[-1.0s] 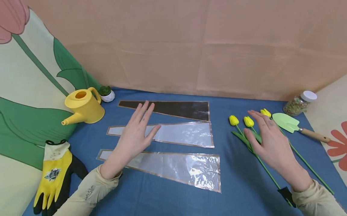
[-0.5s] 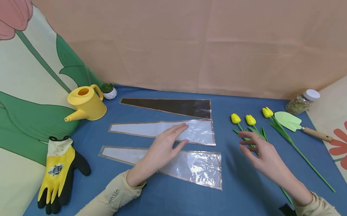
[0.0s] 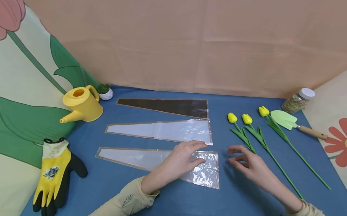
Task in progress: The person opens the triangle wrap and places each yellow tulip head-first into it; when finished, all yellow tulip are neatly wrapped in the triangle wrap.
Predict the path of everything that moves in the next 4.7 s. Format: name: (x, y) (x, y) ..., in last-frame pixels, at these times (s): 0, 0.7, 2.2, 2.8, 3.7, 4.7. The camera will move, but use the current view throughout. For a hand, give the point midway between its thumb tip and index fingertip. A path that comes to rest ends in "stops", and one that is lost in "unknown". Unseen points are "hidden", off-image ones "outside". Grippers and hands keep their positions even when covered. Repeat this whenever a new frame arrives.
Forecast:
left hand: (204, 153) (211, 165) (206, 164) stops
right hand: (225, 155) (224, 161) (215, 162) (216, 157) (214, 161) (209, 163)

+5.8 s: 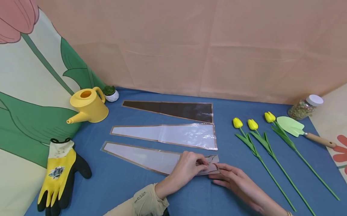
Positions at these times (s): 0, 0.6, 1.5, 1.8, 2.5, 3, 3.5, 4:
right hand: (213, 168) (214, 168) (215, 168) (215, 169) (213, 169) (213, 169) (222, 162) (260, 161)

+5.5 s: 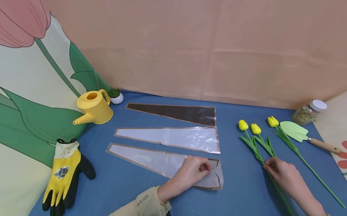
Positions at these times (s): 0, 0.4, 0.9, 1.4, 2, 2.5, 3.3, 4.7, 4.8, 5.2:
yellow tulip with green stem: (264, 163) (263, 160) (266, 156) (273, 156) (280, 155) (291, 158) (272, 165) (255, 171) (256, 171) (259, 172)
right hand: (263, 167) (260, 164) (264, 159) (269, 155) (273, 157) (280, 158) (259, 163) (243, 168) (244, 168) (247, 168)

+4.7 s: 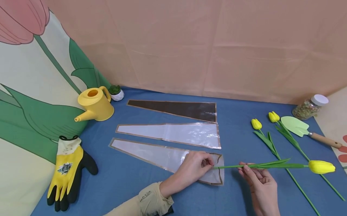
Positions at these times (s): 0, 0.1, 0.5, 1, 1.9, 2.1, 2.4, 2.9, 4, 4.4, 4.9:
yellow tulip with green stem: (255, 166) (256, 166) (259, 167) (250, 164) (246, 162) (244, 163) (236, 162) (230, 162) (220, 161) stops
right hand: (243, 163) (244, 163) (247, 163) (239, 161) (234, 160) (233, 160) (228, 159) (222, 159) (215, 161) (218, 159) (238, 159)

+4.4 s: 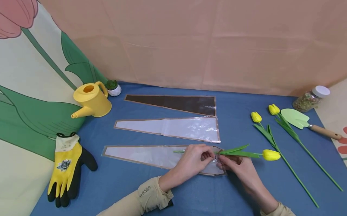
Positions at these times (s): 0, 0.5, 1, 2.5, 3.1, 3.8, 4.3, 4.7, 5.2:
yellow tulip with green stem: (219, 153) (219, 155) (225, 158) (224, 162) (220, 162) (210, 160) (203, 158) (199, 158) (193, 157)
right hand: (217, 154) (237, 154) (253, 153) (256, 159) (252, 159) (240, 159) (234, 158) (230, 158) (224, 157)

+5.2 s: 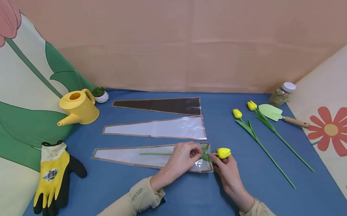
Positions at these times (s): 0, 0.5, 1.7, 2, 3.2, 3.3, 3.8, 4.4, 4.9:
yellow tulip with green stem: (183, 155) (181, 154) (182, 155) (182, 155) (168, 153) (168, 153) (165, 154) (161, 155) (160, 155)
right hand: (211, 152) (210, 152) (224, 151) (223, 151) (208, 154) (207, 154) (205, 157) (203, 159) (206, 155)

